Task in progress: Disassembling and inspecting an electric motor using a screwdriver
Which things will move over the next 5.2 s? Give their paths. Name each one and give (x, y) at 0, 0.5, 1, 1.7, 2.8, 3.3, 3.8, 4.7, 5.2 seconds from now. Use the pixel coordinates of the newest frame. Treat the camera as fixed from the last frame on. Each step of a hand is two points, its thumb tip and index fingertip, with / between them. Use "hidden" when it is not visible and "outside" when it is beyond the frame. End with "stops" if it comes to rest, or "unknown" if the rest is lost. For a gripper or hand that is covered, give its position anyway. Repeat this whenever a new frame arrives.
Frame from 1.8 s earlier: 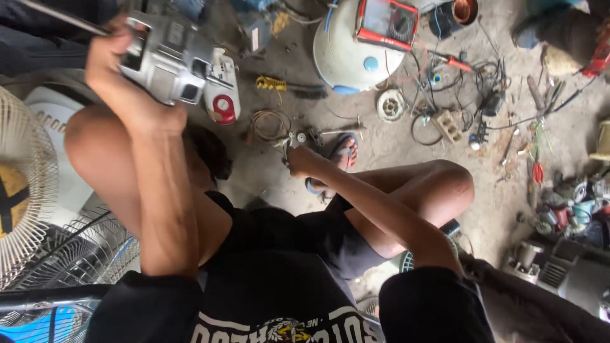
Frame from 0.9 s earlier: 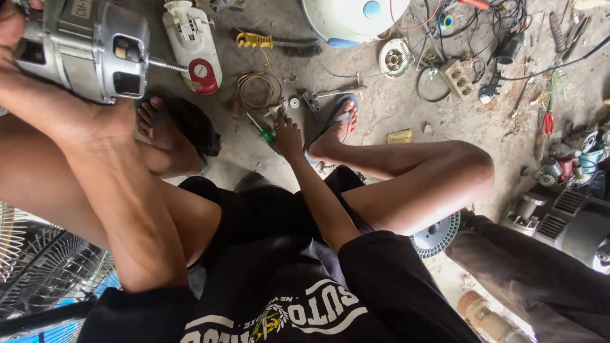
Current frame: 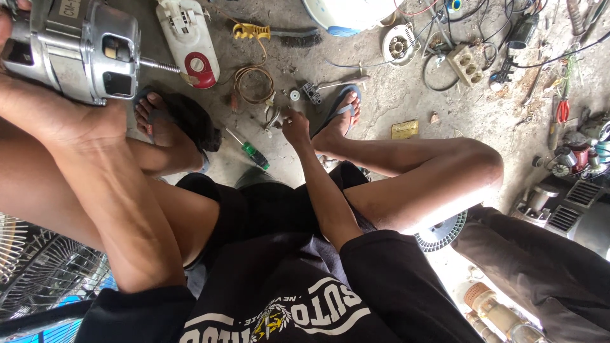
silver electric motor: (76, 50) (85, 51) (86, 56) (85, 53) (76, 94) (74, 103) (70, 71) outside (32, 78)
dark cloth rag: (195, 121) (195, 121) (195, 121) (195, 121) (195, 121) (191, 126) (202, 121) (157, 124) (184, 120)
left hand: (3, 18)/(14, 7) (11, 25)/(11, 31) (11, 17)/(20, 43) (11, 21)/(21, 24) unknown
right hand: (285, 119)/(282, 111) (281, 117)/(282, 116) (298, 118)/(289, 109) (270, 127)/(270, 125) (230, 136)/(231, 124) (204, 139)/(198, 138) (202, 124)/(212, 113) (168, 156)/(149, 144) (293, 113)/(306, 98)

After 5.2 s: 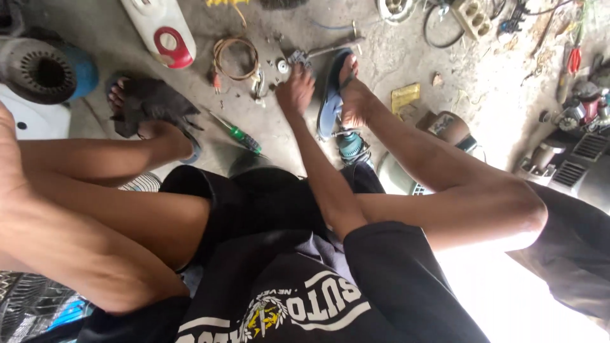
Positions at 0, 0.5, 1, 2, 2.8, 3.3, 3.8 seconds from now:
grey gearbox housing: (299, 59) (296, 44) outside outside (44, 173) (97, 123) (61, 134)
right hand: (280, 86)/(293, 67) (294, 49)/(298, 40) outside unknown

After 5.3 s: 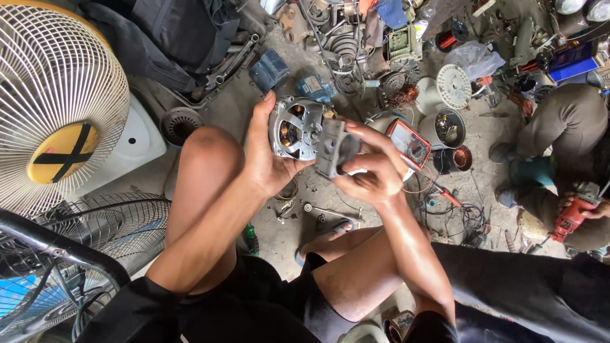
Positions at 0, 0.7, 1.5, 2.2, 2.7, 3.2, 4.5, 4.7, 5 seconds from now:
silver electric motor: (296, 128) (292, 127) (285, 120) (301, 133) (300, 134) (300, 133) (294, 130) (292, 130) (285, 143)
grey gearbox housing: (335, 149) (326, 151) (379, 153) (349, 154) (341, 157) (335, 153) (325, 149) (324, 148) (325, 172)
left hand: (272, 87)/(311, 111) (271, 89)/(304, 105) (257, 86)/(294, 100) (279, 94)/(314, 113) (278, 101)/(307, 110) (281, 97)/(312, 112) (273, 103)/(282, 108) (269, 104)/(281, 109) (247, 144)/(286, 120)
right hand: (330, 168)/(348, 166) (320, 161)/(340, 134) (350, 173)/(387, 136) (346, 164)/(357, 134) (351, 165)/(342, 138) (332, 163)/(350, 142) (352, 141)/(354, 166) (349, 138)/(353, 164) (325, 193)/(350, 188)

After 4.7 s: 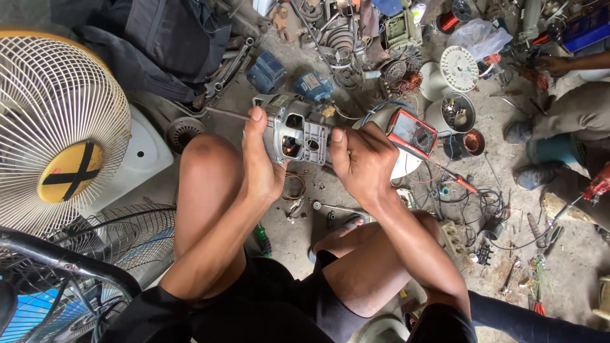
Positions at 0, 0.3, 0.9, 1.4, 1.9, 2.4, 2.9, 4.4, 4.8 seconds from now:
silver electric motor: (285, 129) (279, 142) (282, 155) (288, 152) (307, 140) (324, 146) (344, 162) (337, 155) (332, 157)
grey gearbox housing: (316, 144) (318, 168) (315, 192) (320, 184) (309, 149) (321, 150) (353, 167) (339, 172) (338, 169)
left hand: (258, 105)/(272, 109) (241, 147)/(278, 120) (238, 169)/(281, 119) (242, 162)/(282, 114) (277, 103)/(329, 128) (301, 115)/(334, 134) (329, 122)/(339, 145) (342, 172)/(344, 130) (336, 162)/(337, 135)
right hand: (340, 132)/(348, 158) (318, 190)/(346, 183) (297, 219)/(341, 200) (305, 197)/(344, 198) (336, 186)/(361, 157) (320, 195)/(339, 116) (334, 193)/(354, 134) (318, 196)/(348, 147) (330, 180)/(340, 142)

